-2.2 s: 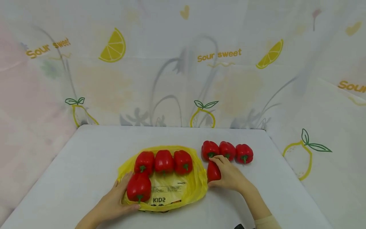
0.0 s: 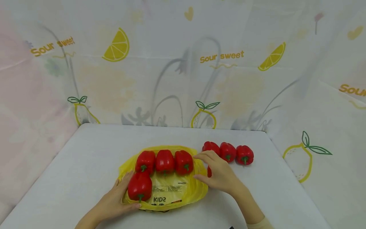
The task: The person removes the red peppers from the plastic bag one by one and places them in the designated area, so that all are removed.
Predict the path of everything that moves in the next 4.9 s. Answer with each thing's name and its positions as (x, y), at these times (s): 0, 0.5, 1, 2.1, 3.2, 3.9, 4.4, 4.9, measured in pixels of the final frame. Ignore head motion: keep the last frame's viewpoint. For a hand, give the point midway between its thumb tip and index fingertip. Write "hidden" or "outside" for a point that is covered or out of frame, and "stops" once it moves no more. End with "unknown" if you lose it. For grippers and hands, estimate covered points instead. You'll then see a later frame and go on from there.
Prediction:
red bell pepper: (140, 187) (140, 187) (140, 187) (137, 186) (144, 189) (165, 175) (180, 171) (192, 170)
right hand: (191, 169) (173, 172) (156, 177) (126, 185) (133, 189) (156, 176) (170, 171) (183, 169)

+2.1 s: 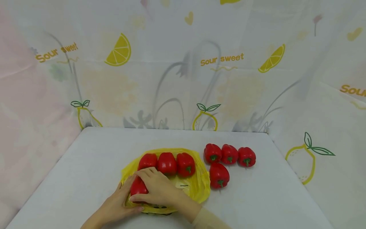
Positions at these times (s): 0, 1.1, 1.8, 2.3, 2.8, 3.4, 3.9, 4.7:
red bell pepper: (140, 189) (146, 192) (167, 178) (182, 173) (194, 172) (204, 172) (209, 173) (221, 174)
right hand: (128, 187) (135, 191) (158, 178) (172, 173) (185, 171) (195, 171) (201, 173) (213, 174)

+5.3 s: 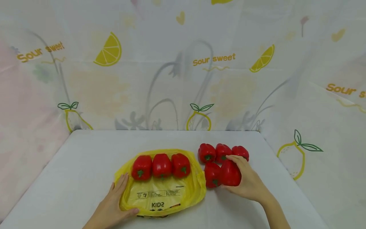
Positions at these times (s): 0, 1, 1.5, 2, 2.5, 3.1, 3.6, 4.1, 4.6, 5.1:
right hand: (222, 173) (223, 176) (222, 173) (210, 170) (190, 173) (171, 167) (169, 160) (170, 164) (170, 169) (171, 171)

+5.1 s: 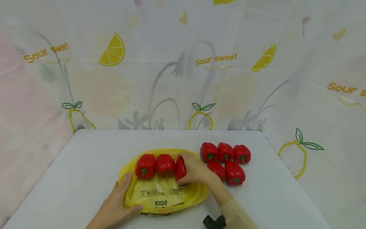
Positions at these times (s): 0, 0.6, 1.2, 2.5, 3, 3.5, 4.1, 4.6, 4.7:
red bell pepper: (181, 169) (191, 164) (200, 165) (228, 168) (240, 170) (256, 171) (257, 174) (251, 174) (252, 174)
right hand: (174, 169) (183, 165) (193, 167) (221, 169) (234, 170) (249, 172) (250, 174) (243, 174) (243, 174)

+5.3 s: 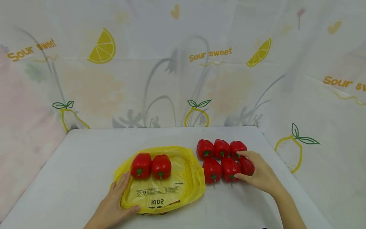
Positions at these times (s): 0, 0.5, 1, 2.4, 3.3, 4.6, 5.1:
red bell pepper: (161, 166) (161, 166) (161, 166) (161, 166) (161, 167) (162, 163) (163, 158)
right hand: (234, 166) (217, 171) (200, 175) (157, 163) (153, 157) (154, 161) (154, 158)

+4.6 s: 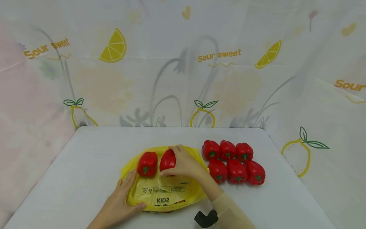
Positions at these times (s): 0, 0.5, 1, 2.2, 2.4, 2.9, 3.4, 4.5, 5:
red bell pepper: (168, 162) (169, 157) (173, 155) (203, 157) (208, 160) (218, 167) (226, 175) (234, 198) (233, 196)
right hand: (161, 160) (161, 156) (166, 155) (196, 158) (201, 161) (211, 168) (218, 176) (224, 200) (222, 187)

